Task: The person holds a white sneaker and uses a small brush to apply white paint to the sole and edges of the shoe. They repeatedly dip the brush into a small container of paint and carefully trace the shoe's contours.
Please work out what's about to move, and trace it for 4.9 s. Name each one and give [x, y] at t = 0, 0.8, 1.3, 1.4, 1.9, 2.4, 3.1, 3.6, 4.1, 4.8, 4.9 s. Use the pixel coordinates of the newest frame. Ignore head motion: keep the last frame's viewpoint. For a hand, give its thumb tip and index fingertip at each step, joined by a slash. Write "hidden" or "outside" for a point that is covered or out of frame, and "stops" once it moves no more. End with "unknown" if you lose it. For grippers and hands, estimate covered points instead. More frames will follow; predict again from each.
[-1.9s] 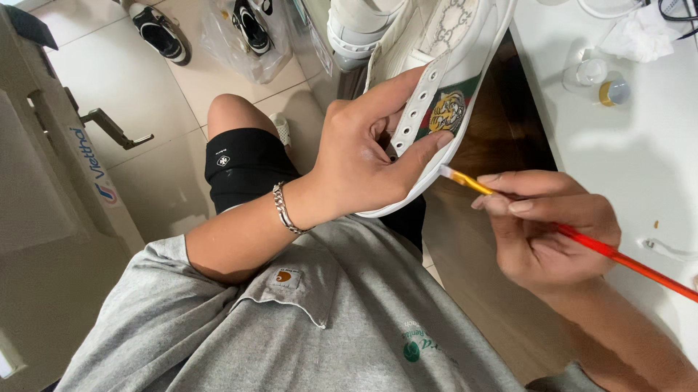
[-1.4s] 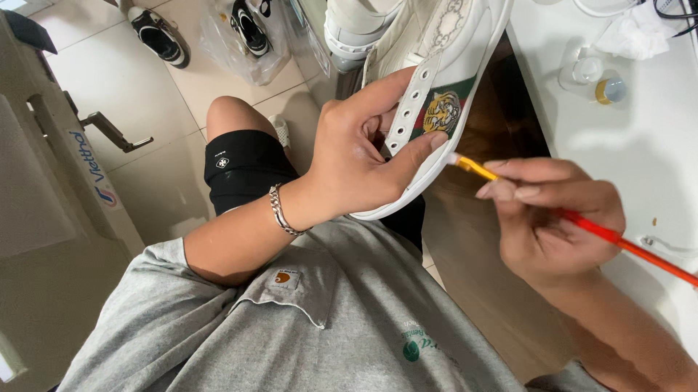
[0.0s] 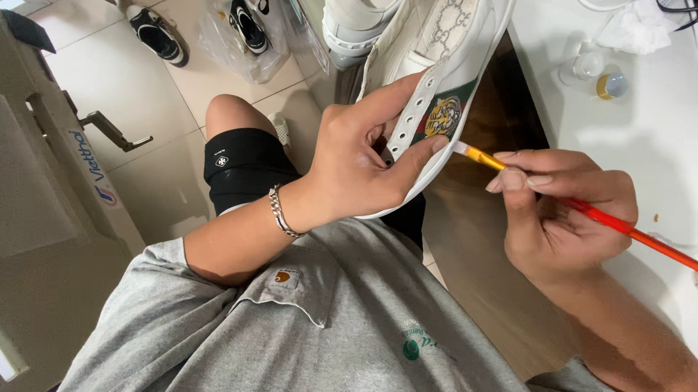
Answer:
white sneaker with tiger patch: [445, 93] [440, 89] [442, 83] [442, 83] [440, 85] [436, 87] [431, 89] [429, 84] [426, 80] [432, 92] [431, 95]
red-handled paintbrush: [581, 207] [579, 213] [576, 231] [585, 214] [590, 226] [581, 234] [586, 228] [565, 265] [568, 261] [586, 213] [589, 223]
left hand: [439, 137]/[433, 82] [440, 135]/[432, 83] [438, 125]/[425, 61] [437, 127]/[425, 63] [436, 125]/[424, 67] [432, 129]/[419, 71] [426, 133]/[415, 71] [428, 124]/[413, 73] [428, 116]/[414, 73] [428, 132]/[414, 72] [428, 136]/[415, 75]
right hand: [516, 172]/[539, 186] [510, 185]/[534, 197] [490, 202]/[524, 212] [510, 181]/[538, 191] [507, 192]/[533, 195] [499, 206]/[530, 212] [512, 198]/[542, 206] [473, 223]/[483, 227] [482, 212]/[500, 220] [504, 177]/[531, 192] [508, 188]/[533, 200]

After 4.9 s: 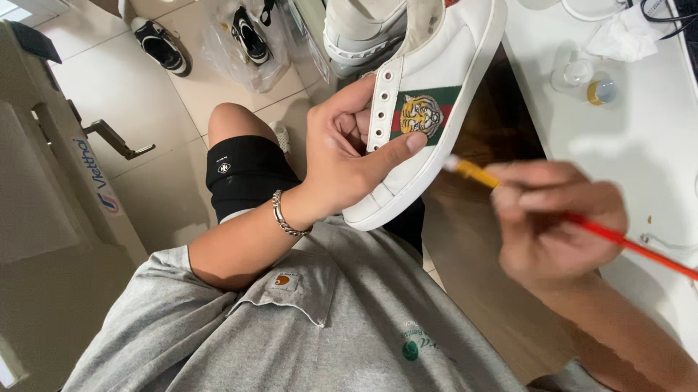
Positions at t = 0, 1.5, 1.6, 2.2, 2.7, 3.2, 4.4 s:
white sneaker with tiger patch: [426, 100] [412, 104] [413, 106] [414, 109] [418, 114] [417, 120] [417, 127]
red-handled paintbrush: [580, 221] outside outside outside [684, 139] [547, 221] [547, 208]
left hand: [423, 139]/[411, 81] [388, 104]/[388, 85] [390, 106]/[380, 99] [391, 103]/[380, 99] [415, 127]/[381, 118] [420, 127]/[386, 125] [424, 134]/[393, 137]
right hand: [502, 189]/[526, 201] [689, 68]/outside [683, 60]/outside [653, 66]/[680, 86] [676, 100]/[676, 134] [482, 199]/[504, 206] [482, 185]/[497, 186]

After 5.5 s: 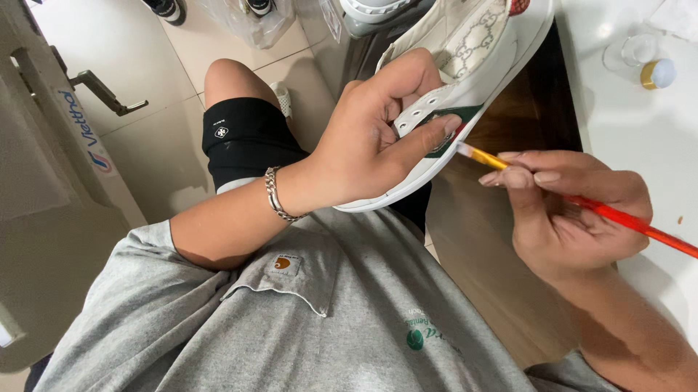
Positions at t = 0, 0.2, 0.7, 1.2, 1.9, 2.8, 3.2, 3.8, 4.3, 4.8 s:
white sneaker with tiger patch: [449, 103] [449, 104] [449, 104] [448, 106] [447, 107] [448, 109] [448, 109] [446, 111] [438, 104] [417, 79]
red-handled paintbrush: [589, 204] [576, 216] [584, 206] [581, 214] [589, 206] [586, 209] [586, 207] [596, 201] [688, 157] outside
left hand: [456, 116]/[418, 116] [455, 117]/[416, 117] [456, 117]/[414, 119] [454, 118]/[413, 120] [455, 122]/[415, 122] [456, 123]/[413, 123] [454, 123]/[412, 123] [452, 123]/[410, 124] [441, 108]/[391, 106] [408, 74]/[383, 71]
right hand: [515, 170]/[534, 179] [499, 188]/[517, 191] [509, 174]/[527, 179] [504, 184]/[523, 183] [515, 171]/[541, 178] [515, 174]/[534, 183] [515, 172]/[537, 178] [524, 159]/[544, 168] [663, 124]/[675, 150] outside

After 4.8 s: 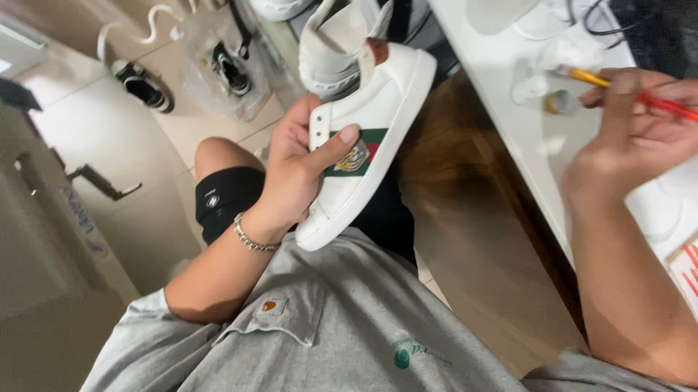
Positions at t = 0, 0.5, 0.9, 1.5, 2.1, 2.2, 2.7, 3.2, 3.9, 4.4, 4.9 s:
white sneaker with tiger patch: [360, 133] [363, 133] [365, 137] [376, 145] [378, 147] [379, 147] stops
red-handled paintbrush: [643, 98] [645, 109] [637, 109] [513, 202] [504, 214] [505, 210] [524, 196] [525, 205] [520, 211] [510, 244] [513, 229]
left hand: [352, 131]/[333, 131] [356, 129]/[341, 123] [358, 133]/[340, 129] [372, 142]/[337, 146] [376, 145]/[341, 148] [377, 145]/[344, 148] [379, 149]/[343, 151] [377, 149]/[340, 152] [379, 151]/[342, 153] [381, 151]/[343, 154] [383, 157]/[345, 157]
right hand: [627, 75]/[649, 96] [594, 79]/[618, 97] [601, 80]/[627, 100] [463, 193]/[494, 194] [443, 206]/[473, 208] [445, 200]/[471, 203] [466, 176]/[492, 183] [463, 188]/[490, 196] [461, 186]/[485, 198] [435, 234]/[461, 232] [446, 214]/[467, 219]

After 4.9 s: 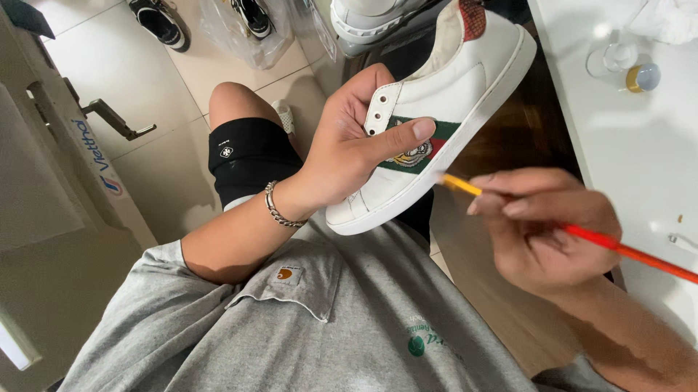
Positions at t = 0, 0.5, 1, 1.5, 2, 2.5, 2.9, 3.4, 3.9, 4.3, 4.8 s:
white sneaker with tiger patch: [428, 120] [426, 120] [424, 113] [426, 113] [423, 108] [424, 106] [424, 117] [424, 124] [408, 112] [422, 112] [427, 115]
red-handled paintbrush: [571, 230] [590, 199] [559, 244] [566, 234] [569, 231] [550, 263] [591, 207] [583, 216] outside outside outside
left hand: [428, 127]/[382, 123] [427, 126]/[383, 120] [431, 116]/[388, 115] [433, 116]/[390, 114] [430, 108]/[386, 110] [432, 105]/[390, 109] [426, 120]/[380, 117] [424, 128]/[381, 123] [405, 112]/[373, 109] [415, 108]/[380, 108] [424, 109]/[389, 106]
right hand: [491, 201]/[516, 210] [520, 160]/[541, 177] [469, 223]/[498, 221] [479, 206]/[504, 211] [492, 193]/[517, 207] [464, 244]/[472, 238] [519, 175]/[549, 191] [505, 185]/[534, 200] outside outside outside

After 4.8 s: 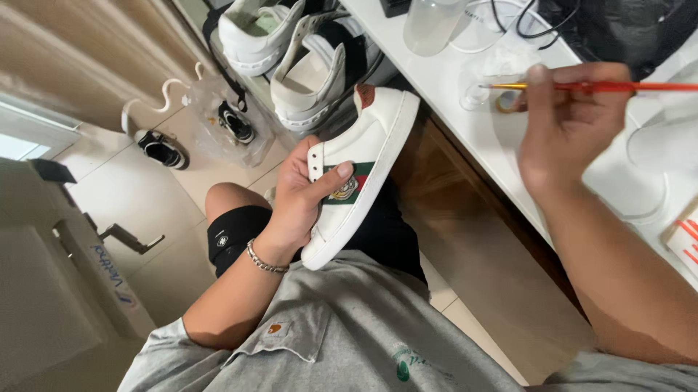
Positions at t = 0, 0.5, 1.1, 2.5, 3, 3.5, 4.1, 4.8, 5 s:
red-handled paintbrush: [598, 86] [515, 179] [513, 166] [502, 190] [482, 217] [482, 202] [479, 212] [479, 212] [486, 201]
left hand: [348, 166]/[324, 170] [347, 169]/[319, 176] [347, 173]/[319, 178] [350, 178]/[317, 183] [347, 179]/[317, 184] [348, 182]/[317, 184] stops
right hand: [542, 64]/[566, 80] [431, 176]/[456, 181] [441, 155]/[464, 166] [435, 174]/[452, 180] [415, 212]/[441, 214] [424, 193]/[444, 198] [421, 207]/[444, 209] [420, 203]/[443, 206] [429, 186]/[451, 195]

